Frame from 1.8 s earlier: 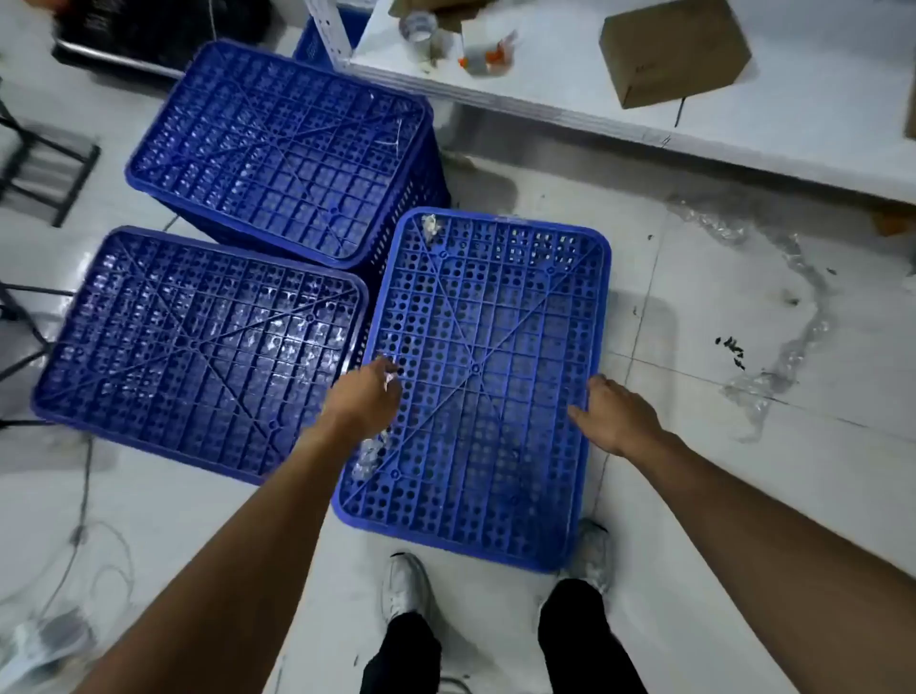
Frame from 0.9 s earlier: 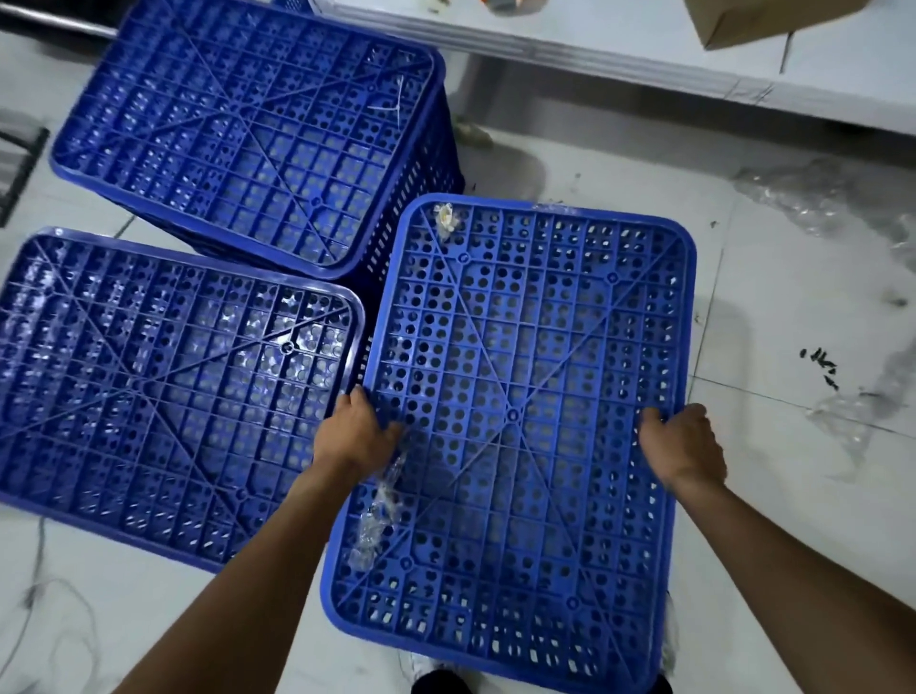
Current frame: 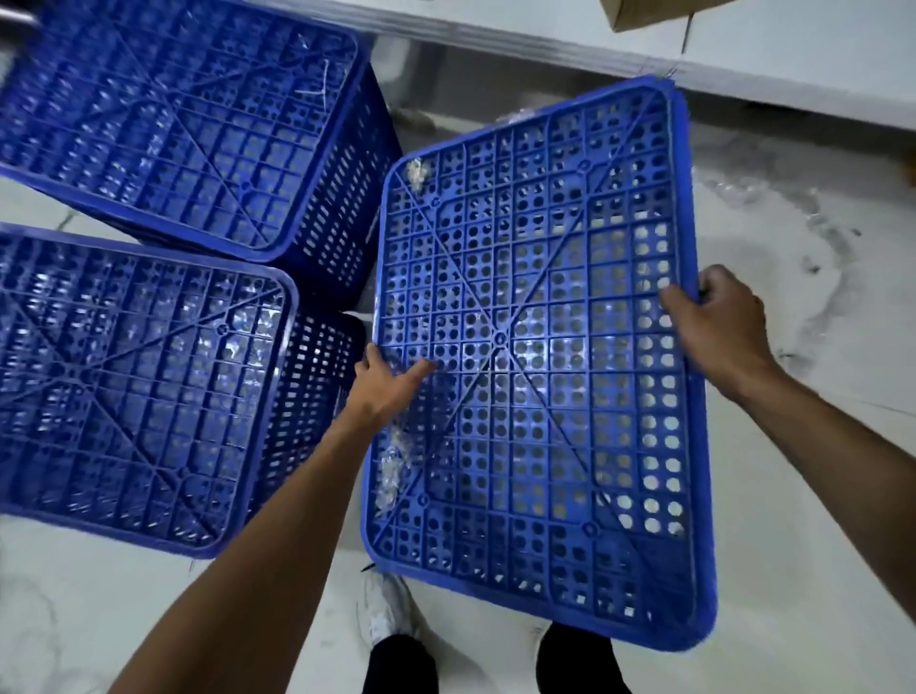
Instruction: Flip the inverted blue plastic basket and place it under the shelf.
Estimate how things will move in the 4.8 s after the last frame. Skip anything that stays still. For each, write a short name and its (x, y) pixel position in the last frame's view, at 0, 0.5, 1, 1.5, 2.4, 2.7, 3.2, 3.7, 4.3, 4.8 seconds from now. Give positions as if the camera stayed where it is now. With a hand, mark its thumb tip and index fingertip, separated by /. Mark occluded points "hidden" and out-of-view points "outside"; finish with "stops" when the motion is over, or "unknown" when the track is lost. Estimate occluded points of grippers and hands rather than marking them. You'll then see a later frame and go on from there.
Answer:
blue plastic basket: (532, 365) (505, 356) (498, 362) (521, 380) (519, 392) (474, 379) (490, 362) (519, 362) (586, 341) (671, 327)
left hand: (435, 358)/(372, 343) (486, 327)/(443, 308) (514, 364)/(450, 307) (450, 328)/(418, 308) (400, 362)/(396, 371) (382, 362)/(336, 371) (547, 431)/(464, 351) (453, 374)/(423, 365) (529, 387)/(495, 377) (654, 397)/(627, 399)
right hand: (666, 284)/(696, 304) (508, 271)/(555, 278) (588, 271)/(616, 246) (650, 383)/(648, 387) (617, 349)/(618, 349) (529, 305)/(554, 297) (462, 326)/(489, 334) (450, 356)/(463, 357) (620, 484)/(640, 482) (730, 479)/(730, 454)

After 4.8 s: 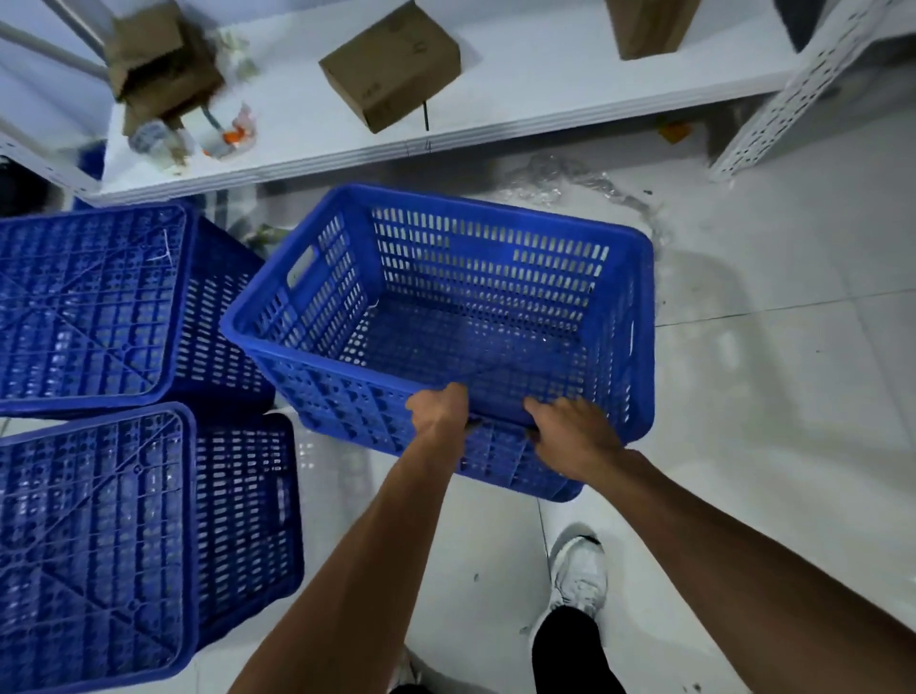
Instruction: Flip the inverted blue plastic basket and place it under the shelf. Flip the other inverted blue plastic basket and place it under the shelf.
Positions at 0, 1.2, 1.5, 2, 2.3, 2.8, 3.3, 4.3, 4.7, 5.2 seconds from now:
blue plastic basket: (451, 332) (650, 218) (664, 217) (665, 219) (661, 219) (654, 221) (654, 222) (610, 233) stops
left hand: (462, 388)/(452, 396) (556, 304)/(567, 287) (578, 360)/(594, 335) (580, 335)/(584, 328) (566, 336)/(568, 329) (590, 345)/(592, 326) (599, 344)/(586, 316) (621, 305)/(538, 286) outside outside
right hand: (531, 426)/(531, 408) (802, 324)/(790, 302) (817, 322)/(804, 303) (808, 330)/(803, 314) (802, 335)/(798, 319) (736, 319)/(726, 307) (735, 326)/(725, 310) (803, 207)/(766, 191) (371, 502)/(353, 432) outside

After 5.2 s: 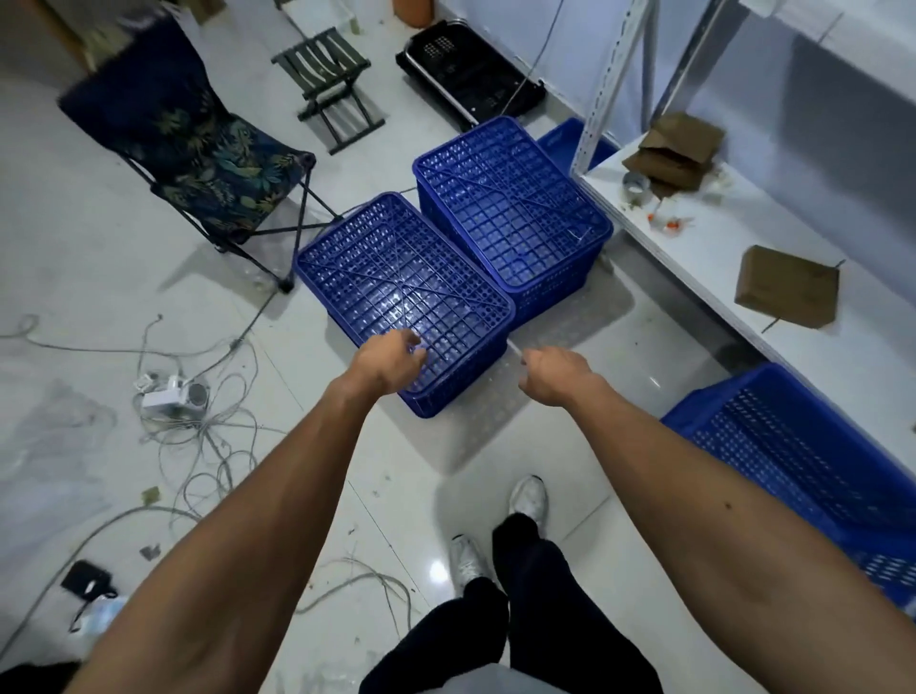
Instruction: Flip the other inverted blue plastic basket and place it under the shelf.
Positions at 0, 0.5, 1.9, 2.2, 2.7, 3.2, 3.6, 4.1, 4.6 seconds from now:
blue plastic basket: (406, 298) (406, 298) (406, 298) (457, 322) (459, 325) (433, 342) (405, 379) (411, 363) (417, 371)
left hand: (423, 348)/(417, 346) (383, 269)/(381, 269) (316, 257)/(317, 243) (311, 267)/(302, 248) (310, 266)/(304, 266) (310, 228)/(301, 229) (320, 213)/(308, 222) (336, 226)/(334, 215) (352, 233)/(347, 222)
right hand: (529, 375)/(529, 360) (465, 306)/(473, 306) (401, 366)/(430, 377) (403, 376)/(423, 391) (406, 377)/(421, 393) (421, 346)/(427, 360) (438, 329)/(441, 354) (463, 306)/(466, 324) (470, 321)/(484, 338)

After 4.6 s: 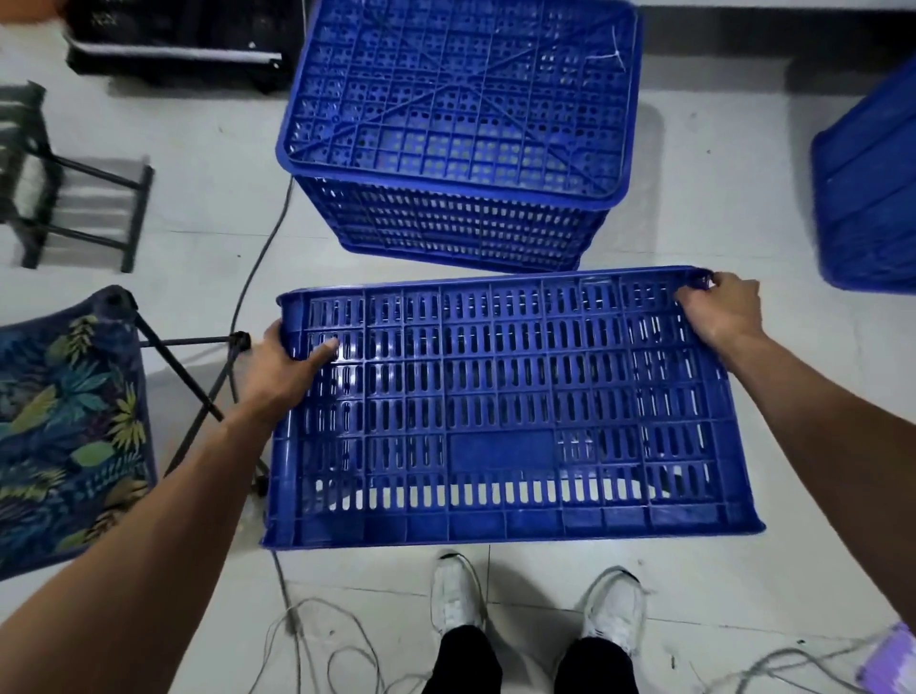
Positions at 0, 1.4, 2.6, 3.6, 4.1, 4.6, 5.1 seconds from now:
blue plastic basket: (504, 408) (507, 404) (508, 477) (498, 391) stops
left hand: (340, 341)/(301, 331) (409, 527)/(423, 457) (436, 380)/(444, 333) (514, 413)/(502, 387) (457, 476)/(443, 460) (387, 492)/(362, 466) (308, 451)/(287, 398)
right hand: (674, 289)/(694, 295) (626, 540)/(595, 453) (608, 357)/(595, 334) (563, 288)/(551, 245) (586, 454)/(574, 411) (597, 486)/(604, 438) (669, 436)/(670, 374)

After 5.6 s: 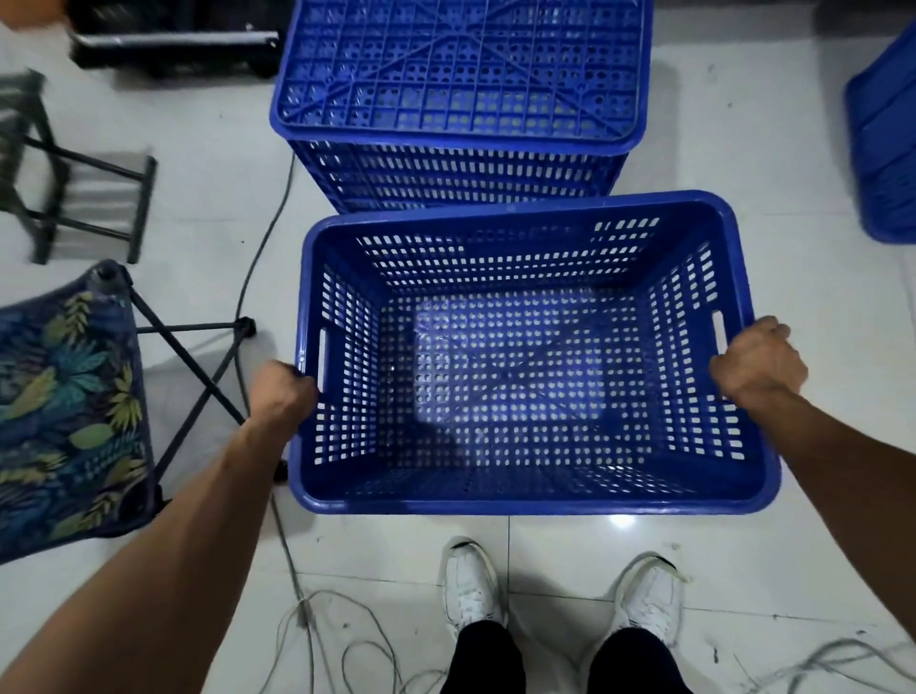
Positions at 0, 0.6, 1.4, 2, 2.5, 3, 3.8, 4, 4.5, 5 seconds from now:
blue plastic basket: (527, 361) (663, 336) hidden outside outside outside outside outside outside outside
left hand: (301, 390)/(308, 396) (276, 357)/(292, 354) unknown
right hand: (723, 365)/(769, 339) outside unknown

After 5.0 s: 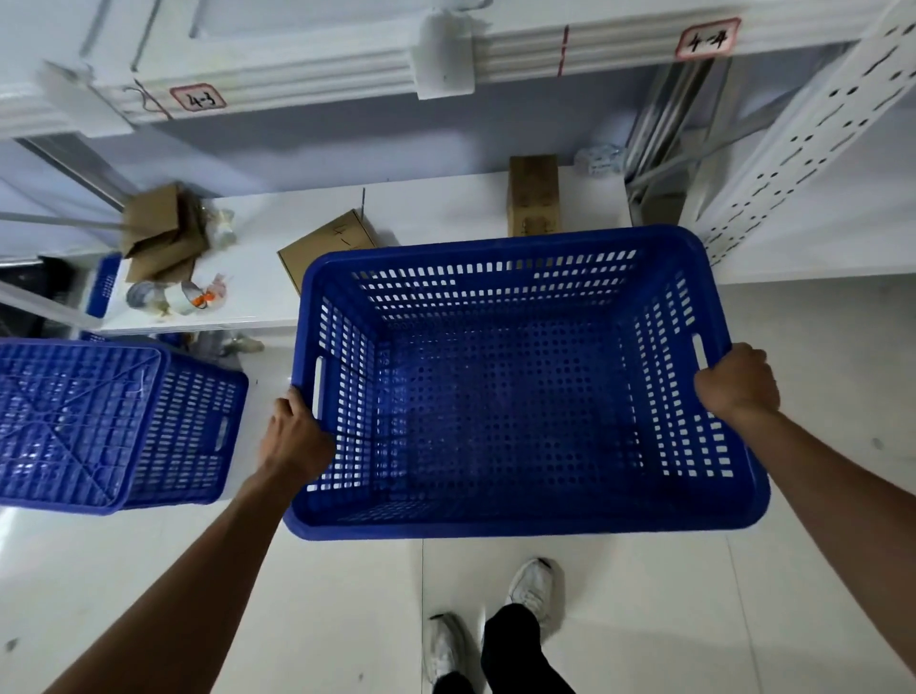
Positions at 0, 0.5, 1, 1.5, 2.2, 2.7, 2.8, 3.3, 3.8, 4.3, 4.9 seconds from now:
blue plastic basket: (518, 389) (505, 401) (503, 400) (501, 400) (489, 397) (475, 388) (472, 391) (475, 385) (478, 397) (491, 405) (491, 405)
left hand: (329, 440)/(296, 394) (416, 537)/(404, 513) (373, 536)/(394, 511) (349, 526)/(384, 492) (420, 532)/(415, 518) (394, 523)/(398, 498) (386, 525)/(395, 499) (376, 534)/(393, 499) (401, 559)/(398, 502) outside/(350, 673) outside
right hand: (703, 380)/(724, 364) (585, 501)/(600, 472) (577, 527)/(585, 511) (594, 570)/(583, 535) (585, 534)/(574, 504) (559, 531)/(570, 508) (560, 531)/(572, 512) (560, 532)/(571, 513) (558, 553)/(561, 500) (467, 652)/(466, 561) outside/(119, 661)

